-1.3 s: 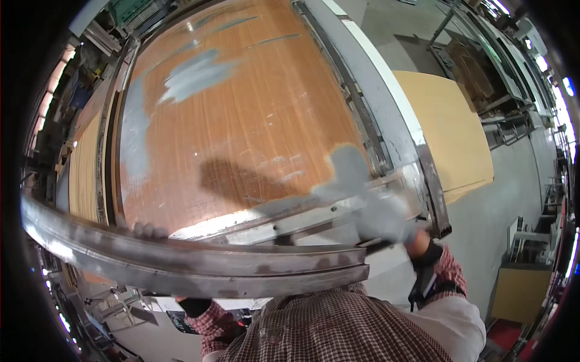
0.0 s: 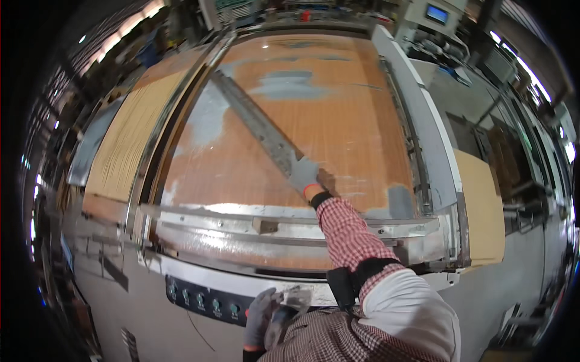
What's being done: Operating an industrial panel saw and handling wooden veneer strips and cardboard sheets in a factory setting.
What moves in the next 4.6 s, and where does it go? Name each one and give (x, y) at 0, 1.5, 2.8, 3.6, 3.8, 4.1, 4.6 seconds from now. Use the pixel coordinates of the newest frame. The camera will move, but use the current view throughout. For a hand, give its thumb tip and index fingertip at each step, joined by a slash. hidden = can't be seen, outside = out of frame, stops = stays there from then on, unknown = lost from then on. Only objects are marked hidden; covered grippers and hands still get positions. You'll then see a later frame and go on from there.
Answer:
long metal bar: (258, 125) (219, 131) (138, 129) (168, 103) (163, 103) (164, 110) (145, 137)
left hand: (276, 296)/(280, 289) (206, 305)/(214, 296) (110, 209)/(116, 209) (105, 216)/(113, 219) (106, 216)/(114, 220) (102, 223)/(112, 226) (102, 226)/(110, 225)
right hand: (301, 170)/(307, 149) (262, 174)/(267, 146) (161, 178)/(178, 168) (186, 112)/(200, 106) (180, 110)/(192, 105) (183, 113)/(191, 109) (181, 109)/(186, 106)

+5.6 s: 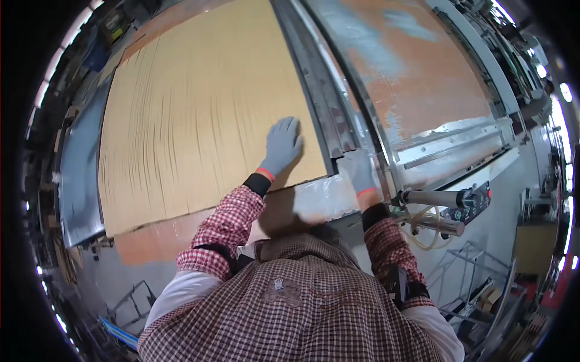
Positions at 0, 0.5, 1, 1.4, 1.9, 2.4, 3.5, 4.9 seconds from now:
stack of wrinkled veneer sheets: (201, 113) (201, 113) (201, 113) (201, 113) (201, 113) (201, 113) (201, 113) (125, 154)
bundle of veneer strips: hidden hidden hidden (330, 187) (362, 295) (303, 329) hidden hidden
left hand: (299, 139)/(294, 126) (298, 148)/(296, 132) (301, 142)/(297, 126) (318, 199)/(311, 187) (357, 267)/(359, 264) (275, 282)/(277, 279) (140, 263)/(146, 255) (140, 288)/(146, 280)
right hand: (344, 161)/(342, 163) (313, 167)/(316, 166) (324, 172)/(317, 170) (357, 306)/(354, 293) outside outside (336, 142)/(345, 138) (212, 78)/(218, 75)

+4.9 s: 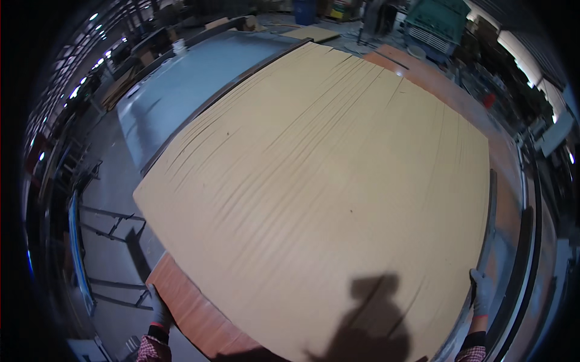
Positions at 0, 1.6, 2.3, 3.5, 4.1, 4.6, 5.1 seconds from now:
stack of wrinkled veneer sheets: (326, 199) (199, 68) hidden hidden hidden hidden hidden
left hand: (150, 284)/(165, 280) (171, 262)/(185, 262) outside outside unknown
right hand: (473, 273)/(474, 271) (273, 345)/(273, 345) outside unknown

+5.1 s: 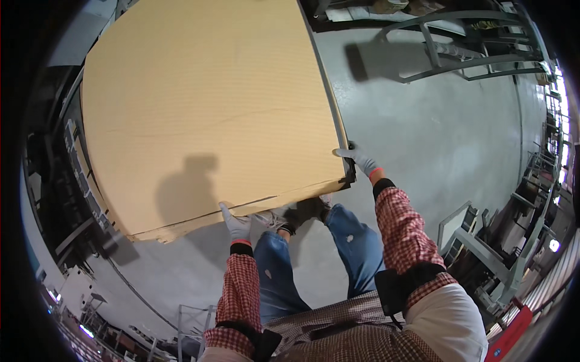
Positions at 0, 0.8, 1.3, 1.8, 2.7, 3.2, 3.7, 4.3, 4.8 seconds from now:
large tan cardboard sheets: (208, 109) (202, 177) (213, 165) (196, 187) hidden hidden hidden outside (238, 343)
left hand: (219, 205)/(229, 196) (292, 341)/(281, 324) (173, 273)/(181, 278) (156, 285)/(161, 279) outside unknown
right hand: (336, 150)/(339, 142) (447, 246)/(429, 224) (446, 160)/(439, 153) (439, 109)/(434, 101) unknown

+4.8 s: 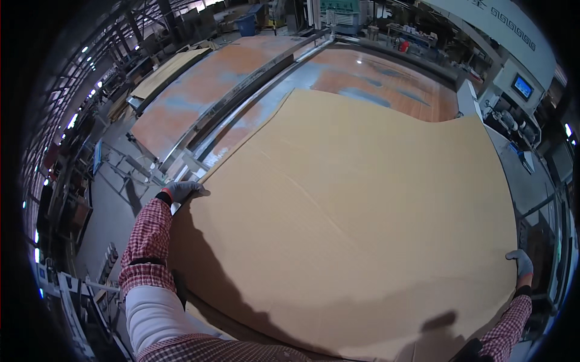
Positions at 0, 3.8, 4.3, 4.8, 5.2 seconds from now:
large tan cardboard sheets: (353, 226) (310, 109) (271, 107) (343, 117) (359, 126)
left hand: (199, 187)/(204, 189) (113, 101)/(116, 96) (155, 123)/(159, 115) (152, 146)/(157, 143) (160, 142)/(161, 139)
right hand: (497, 254)/(494, 250) (518, 229)/(532, 217) unknown

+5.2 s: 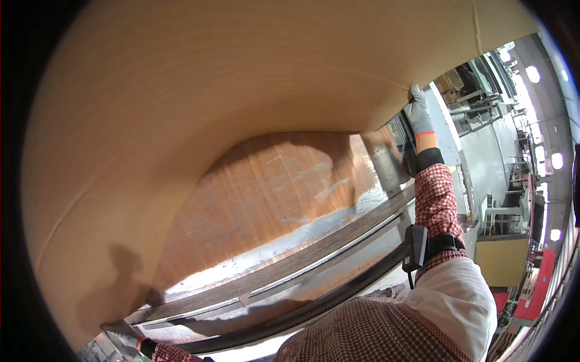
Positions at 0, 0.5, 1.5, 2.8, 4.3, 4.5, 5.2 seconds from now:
large tan cardboard sheets: (217, 77) (220, 133) (211, 125) (207, 131) (219, 126) (223, 131) (237, 128)
left hand: (102, 316)/(99, 310) (65, 277)/(63, 269) (88, 256)/(90, 248) (91, 261)/(92, 253) (99, 252)/(98, 255) (102, 264)/(93, 263) (248, 297)/(253, 293)
right hand: (414, 84)/(405, 74) (407, 73)/(401, 76) (379, 116)/(388, 127) (383, 111)/(394, 121) (369, 139)/(380, 120) (358, 138)/(369, 120) (390, 218)/(388, 213)

